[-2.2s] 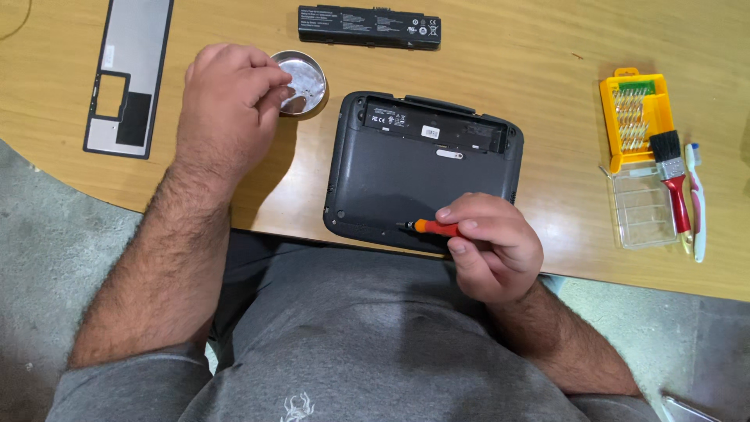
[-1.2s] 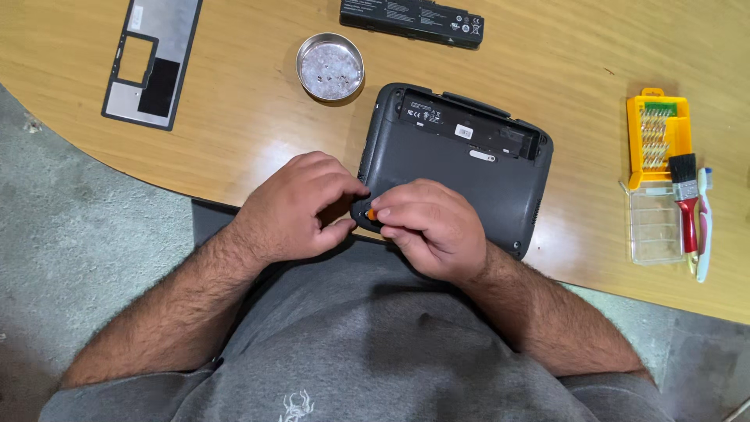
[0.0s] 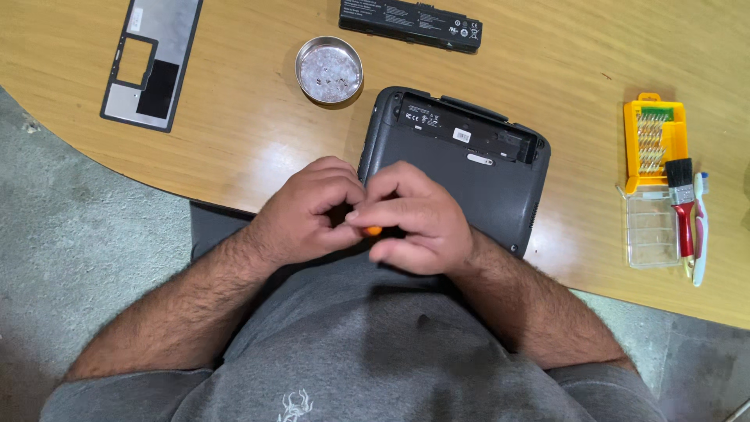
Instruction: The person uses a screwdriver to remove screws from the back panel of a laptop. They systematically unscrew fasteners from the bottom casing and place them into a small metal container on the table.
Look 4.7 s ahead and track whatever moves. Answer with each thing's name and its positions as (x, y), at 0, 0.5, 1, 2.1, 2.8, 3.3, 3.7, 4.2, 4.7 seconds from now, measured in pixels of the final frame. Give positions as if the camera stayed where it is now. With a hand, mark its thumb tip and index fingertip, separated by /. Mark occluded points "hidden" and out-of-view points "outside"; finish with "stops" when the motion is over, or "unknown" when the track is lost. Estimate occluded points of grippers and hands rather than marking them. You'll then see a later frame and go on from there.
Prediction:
red and orange screwdriver: (371, 227) hidden hidden hidden (365, 218) (366, 217) (377, 215) (391, 212) (401, 212)
left hand: (377, 221)/(361, 217) (373, 223)/(386, 211) (373, 224)/(362, 226) (380, 226)/(375, 216) (371, 220)/(370, 224) (375, 223)/(371, 225) (377, 224)/(364, 210) (362, 208)/(366, 196) (375, 215)/(375, 213)
right hand: (369, 253)/(352, 220) (370, 226)/(352, 223) (366, 226)/(351, 218) (368, 222)/(350, 210) (373, 215)/(351, 208) (371, 220)/(352, 208) (365, 228)/(352, 207) (396, 215)/(384, 194) (412, 220)/(404, 200)

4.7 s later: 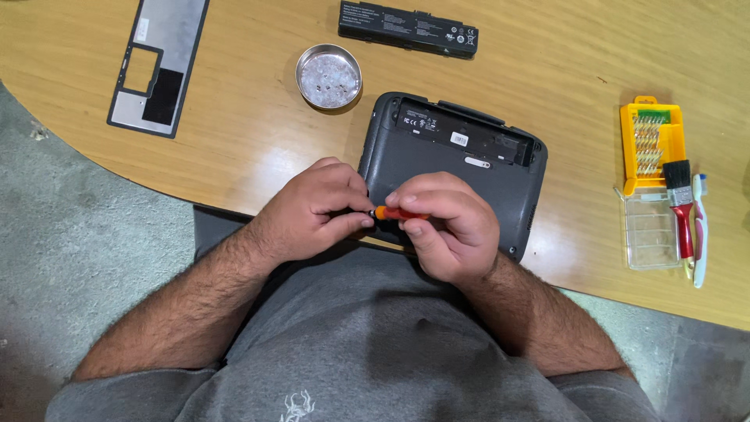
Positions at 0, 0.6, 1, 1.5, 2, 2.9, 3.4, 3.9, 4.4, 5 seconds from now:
red and orange screwdriver: (398, 213) (550, 204) (612, 195) (577, 186) (558, 179) (572, 196) (577, 160) (458, 112) (454, 109) (460, 109)
small black laptop: (449, 178) (449, 178) (449, 178) (455, 183) (452, 189) (460, 213) (473, 208) (465, 208) stops
left hand: (373, 217)/(373, 216) (327, 129)/(329, 122) (324, 78)/(326, 55) (400, 180)/(381, 111) (393, 194)/(391, 115) (397, 215)/(399, 149) (402, 212)/(412, 158) (405, 92)/(440, 41) (428, 85)/(451, 62) (434, 83)/(441, 78)
right hand: (408, 221)/(401, 202) (595, 213)/(601, 200) (651, 201)/(661, 197) (569, 190)/(576, 189) (544, 193)/(551, 181) (569, 202)/(564, 200) (574, 167)/(612, 157) (448, 118)/(448, 95) (448, 118)/(447, 99) (444, 138)/(474, 97)

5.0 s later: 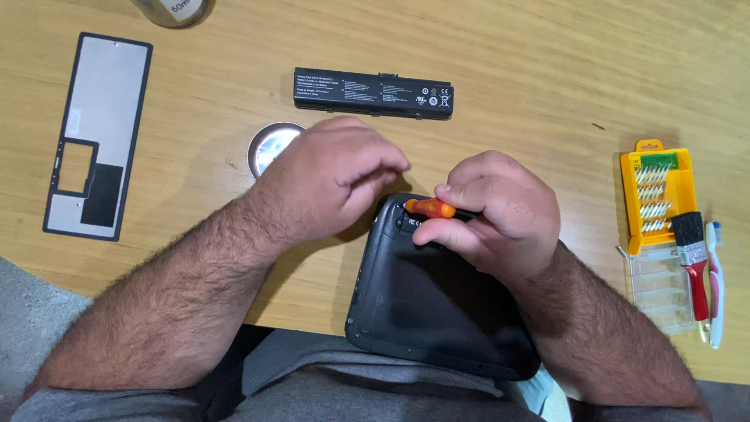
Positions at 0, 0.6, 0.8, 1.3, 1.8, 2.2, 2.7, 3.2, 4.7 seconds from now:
red and orange screwdriver: (429, 207) (417, 206) (425, 205) (422, 204) (409, 208) (412, 200) (407, 197) hidden (415, 204)
left hand: (397, 175)/(405, 172) (394, 191)/(418, 166) (397, 203)/(421, 175) (412, 205)/(419, 188) (395, 202)/(404, 179) (414, 207)/(405, 177) (401, 205)/(432, 134) (420, 213)/(422, 164) (421, 217)/(432, 158)
right hand: (413, 240)/(444, 194) (413, 224)/(431, 201) (410, 224)/(447, 201) (414, 222)/(430, 193) (416, 213)/(395, 196) (425, 214)/(408, 183) (432, 192)/(406, 190) (419, 212)/(410, 194) (420, 212)/(414, 189)

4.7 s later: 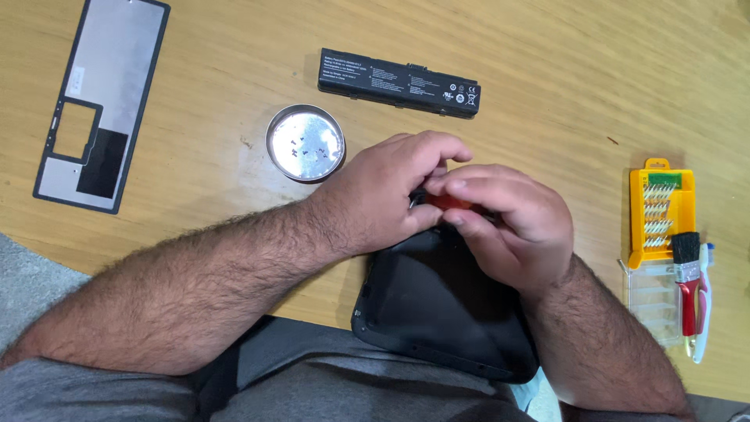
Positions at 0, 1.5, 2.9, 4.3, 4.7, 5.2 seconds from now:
red and orange screwdriver: (446, 202) (447, 199) (447, 197) (448, 195) (463, 191) (448, 195)
left hand: (445, 216)/(465, 157) (435, 200)/(474, 129) (428, 205)/(476, 143) (429, 206)/(472, 130) (407, 190)/(452, 140) (411, 203)/(448, 166)
right hand: (450, 211)/(447, 186) (463, 211)/(441, 187) (462, 210)/(440, 185) (453, 206)/(442, 177) (474, 201)/(462, 169) (458, 207)/(443, 182)

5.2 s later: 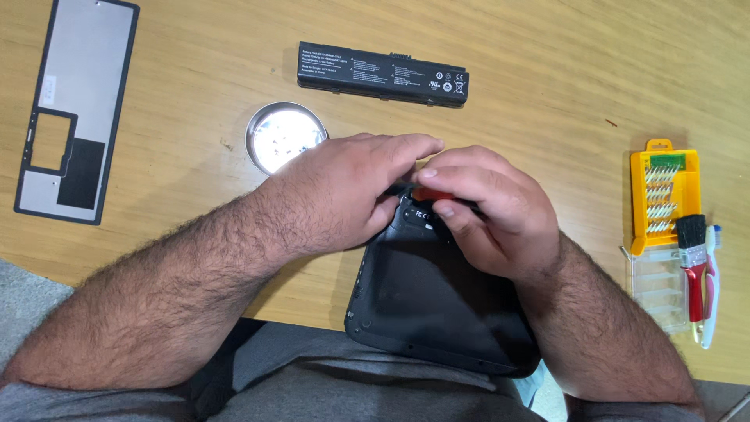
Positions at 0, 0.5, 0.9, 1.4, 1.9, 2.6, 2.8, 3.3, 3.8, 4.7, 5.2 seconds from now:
red and orange screwdriver: (431, 192) (430, 195) (433, 191) hidden hidden hidden hidden (442, 176) stops
left hand: (397, 201)/(433, 160) (401, 198)/(435, 150) (413, 200)/(457, 144) (446, 204)/(450, 156) (446, 201)/(449, 147) (436, 203)/(454, 147) (419, 191)/(457, 129) stops
right hand: (443, 204)/(425, 178) (447, 207)/(431, 183) (444, 210)/(433, 194) (448, 217)/(425, 192) (444, 216)/(423, 185) (437, 221)/(423, 180) (437, 220)/(425, 178) (435, 224)/(424, 182) stops

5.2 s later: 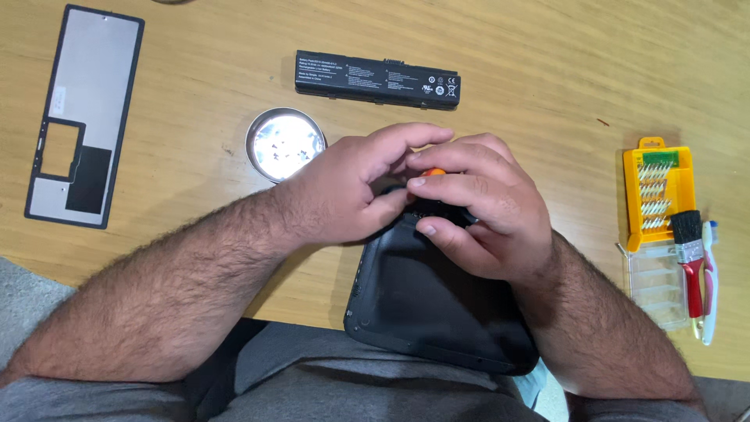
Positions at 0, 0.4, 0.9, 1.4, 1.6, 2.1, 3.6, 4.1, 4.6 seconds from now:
red and orange screwdriver: (434, 173) (433, 175) (433, 177) (433, 178) (432, 180) (442, 180) (730, 212) (663, 197) (608, 160)
small black laptop: (449, 280) (449, 281) (450, 281) (450, 281) (449, 280) (452, 279) (499, 290) (520, 287) (528, 279)
left hand: (413, 190)/(448, 134) (415, 196)/(451, 140) (416, 191)/(448, 142) (418, 193)/(446, 136) (433, 207)/(440, 143) (390, 132)/(403, 98) (406, 201)/(407, 187) (424, 207)/(423, 187) (430, 193)/(440, 176)
right hand: (422, 222)/(417, 185) (433, 210)/(416, 186) (436, 201)/(413, 191) (429, 200)/(414, 192) (417, 202)/(412, 194) (459, 185)/(448, 171) outside (694, 180)/(694, 162) (619, 153)/(642, 148)

